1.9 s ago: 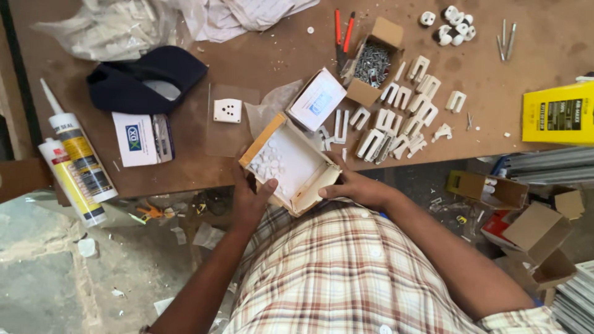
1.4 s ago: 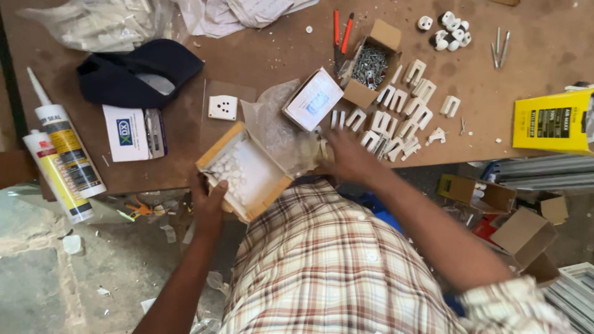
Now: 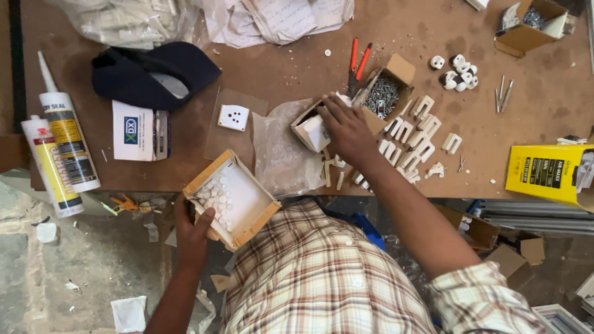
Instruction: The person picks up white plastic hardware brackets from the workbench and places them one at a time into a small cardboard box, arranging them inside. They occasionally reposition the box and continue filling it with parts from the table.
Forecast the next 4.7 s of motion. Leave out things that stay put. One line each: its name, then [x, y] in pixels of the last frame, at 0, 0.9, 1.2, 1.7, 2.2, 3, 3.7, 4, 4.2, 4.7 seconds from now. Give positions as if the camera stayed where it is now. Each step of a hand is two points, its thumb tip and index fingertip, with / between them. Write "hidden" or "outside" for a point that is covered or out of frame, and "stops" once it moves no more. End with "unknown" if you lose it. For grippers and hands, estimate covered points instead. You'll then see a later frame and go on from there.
small open yellow cardboard box with white interior: [232, 199] [215, 212] [213, 218] [195, 271] [195, 270] [205, 187] [305, 185] [299, 180] [314, 174] [353, 125]
white XDX carton: [316, 125] [306, 132] [309, 132] [220, 11] [203, 18] stops
small clear plastic bag: [283, 151] [283, 151] [283, 151] [283, 151] [283, 151] [302, 164] hidden hidden hidden [266, 175]
bunch of small white plastic caps: [214, 199] [197, 214] [194, 220] [183, 274] [185, 274] [201, 180] [282, 169] [280, 169] [292, 171] [344, 118]
left hand: [211, 210]/[192, 187] [194, 225]/[172, 205] [191, 236]/[169, 217] [177, 296]/[156, 284] [176, 295]/[157, 286] [178, 202]/[186, 182] [278, 204]/[253, 158] [272, 191]/[248, 153] [291, 188]/[266, 158] [298, 175]/[281, 160]
right hand: [330, 129]/[323, 106] [316, 126]/[303, 98] [333, 130]/[308, 104] [197, 21]/outside [228, 113]/[236, 69] [329, 202]/[330, 188] [370, 214]/[366, 206] [363, 207]/[358, 187] [346, 206]/[349, 179] [363, 160]/[400, 124]

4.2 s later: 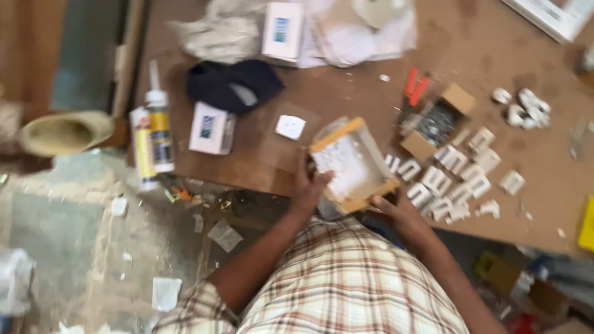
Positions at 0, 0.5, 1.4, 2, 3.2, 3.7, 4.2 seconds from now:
small open yellow cardboard box with white interior: [353, 166] [394, 128] [411, 80] [470, 117] [352, 124] [367, 117] [390, 113]
bunch of small white plastic caps: [334, 162] [391, 126] [427, 128] [452, 129] [343, 142] [349, 139] [349, 139]
left hand: [332, 173]/[314, 148] [339, 169]/[325, 157] [289, 177]/[285, 171] [328, 178]/[314, 183] [320, 157]/[312, 148] [320, 159]/[314, 152] [318, 161]/[311, 153]
right hand: [378, 196]/[384, 177] [399, 158]/[438, 132] [427, 107]/[440, 96] [482, 153]/[511, 142] [355, 163]/[365, 131] [361, 160]/[373, 131] [381, 158]/[411, 129]

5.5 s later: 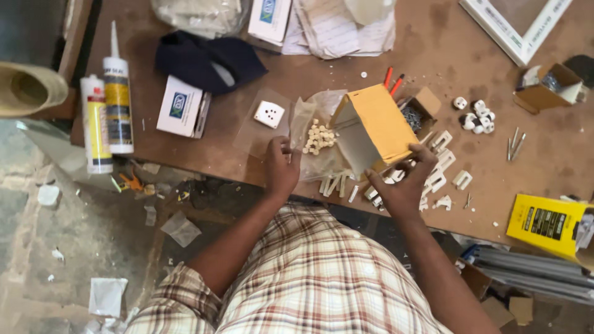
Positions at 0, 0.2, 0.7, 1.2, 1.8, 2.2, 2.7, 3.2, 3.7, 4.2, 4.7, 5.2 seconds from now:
small open yellow cardboard box with white interior: [373, 130] [361, 151] [384, 200] [508, 236] [546, 215] [558, 203] [573, 203] stops
white U-shaped plastic bracket: [441, 141] [441, 141] [441, 141] [441, 141] [441, 141] [441, 141] hidden hidden hidden [457, 148] [525, 197] [513, 194]
left hand: [300, 150]/[288, 139] [334, 150]/[316, 117] [363, 195]/[360, 161] [482, 216]/[470, 204] [538, 217]/[521, 203] [547, 207]/[530, 197] [511, 166]/[514, 146] [486, 154]/[486, 146] [491, 155]/[489, 152] [505, 158]/[503, 149] [576, 206]/[572, 192] [564, 217]/[555, 202]
right hand: [370, 173]/[410, 148] [378, 184]/[406, 150] [394, 223]/[415, 197] [543, 268]/[532, 225] [566, 210]/[557, 203] [565, 200]/[583, 192] outside outside [556, 214]/[573, 204] [584, 221]/outside [584, 201]/[571, 205] [554, 203]/[545, 205]

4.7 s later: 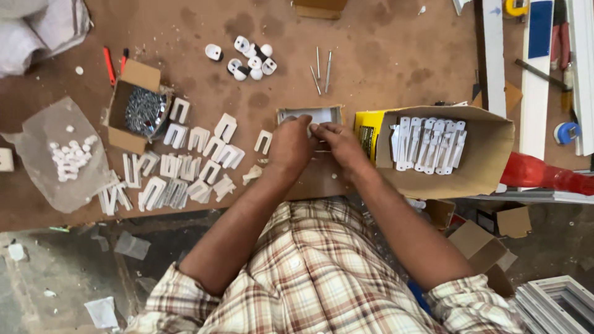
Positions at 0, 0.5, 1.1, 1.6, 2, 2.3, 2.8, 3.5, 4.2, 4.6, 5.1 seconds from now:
white U-shaped plastic bracket: [310, 130] [311, 129] [312, 137] [304, 122] [297, 118] [298, 116] [299, 118] [290, 119] stops
left hand: [313, 134]/[307, 117] [320, 149]/[306, 134] [314, 150]/[315, 118] [280, 156]/[264, 120] [250, 189]/[231, 162] [246, 204]/[234, 182] [244, 210]/[237, 189] [249, 210]/[239, 188] [286, 150]/[272, 122] stops
right hand: [316, 125]/[312, 133] [315, 132]/[310, 138] [315, 129]/[309, 133] [302, 122]/[302, 122] [291, 117]/[294, 118] [292, 116]/[302, 118] [299, 115]/[306, 113] [289, 119]/[294, 115] [281, 122]/[297, 118] [283, 117]/[296, 117] [281, 120]/[291, 119]

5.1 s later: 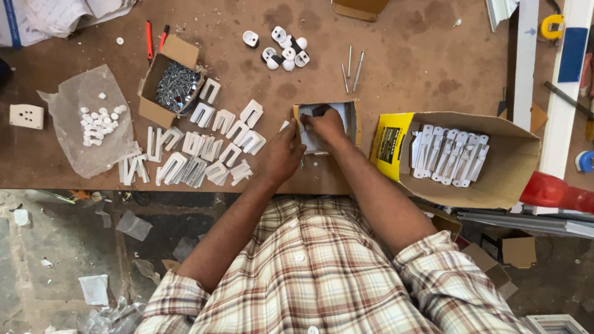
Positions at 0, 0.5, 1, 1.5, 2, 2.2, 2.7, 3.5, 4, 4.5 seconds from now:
right hand: [302, 117]/[310, 118] [307, 115]/[308, 111] [304, 114]/[312, 107] [307, 111]/[310, 108] [305, 115]/[309, 117] [305, 115]/[309, 112] [310, 117]/[313, 119] [315, 130]/[320, 119] [309, 130]/[320, 125] [312, 121]/[317, 126]

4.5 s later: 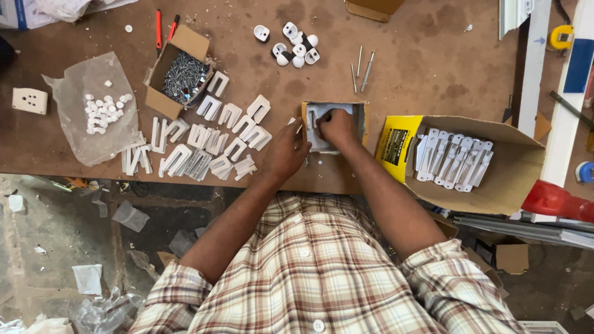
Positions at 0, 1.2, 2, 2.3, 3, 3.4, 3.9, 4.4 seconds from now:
white U-shaped plastic bracket: [258, 109] [258, 109] [263, 104] [265, 102] [326, 125] [329, 135] [317, 154] [328, 121]
white U-shaped plastic bracket: hidden hidden hidden hidden hidden hidden [308, 154] [284, 163]
left hand: [309, 144]/[298, 118] [307, 145]/[296, 119] [260, 106]/[259, 95] [259, 102]/[261, 98] [326, 140]/[317, 105] [322, 147]/[316, 117] [315, 166]/[307, 148] [291, 164]/[288, 149]
right hand: [318, 121]/[323, 125] [317, 117]/[320, 127] [340, 156]/[346, 156] [348, 157]/[354, 157] [324, 130]/[327, 128] [326, 142]/[327, 139] [315, 156]/[315, 158] [326, 116]/[339, 111]

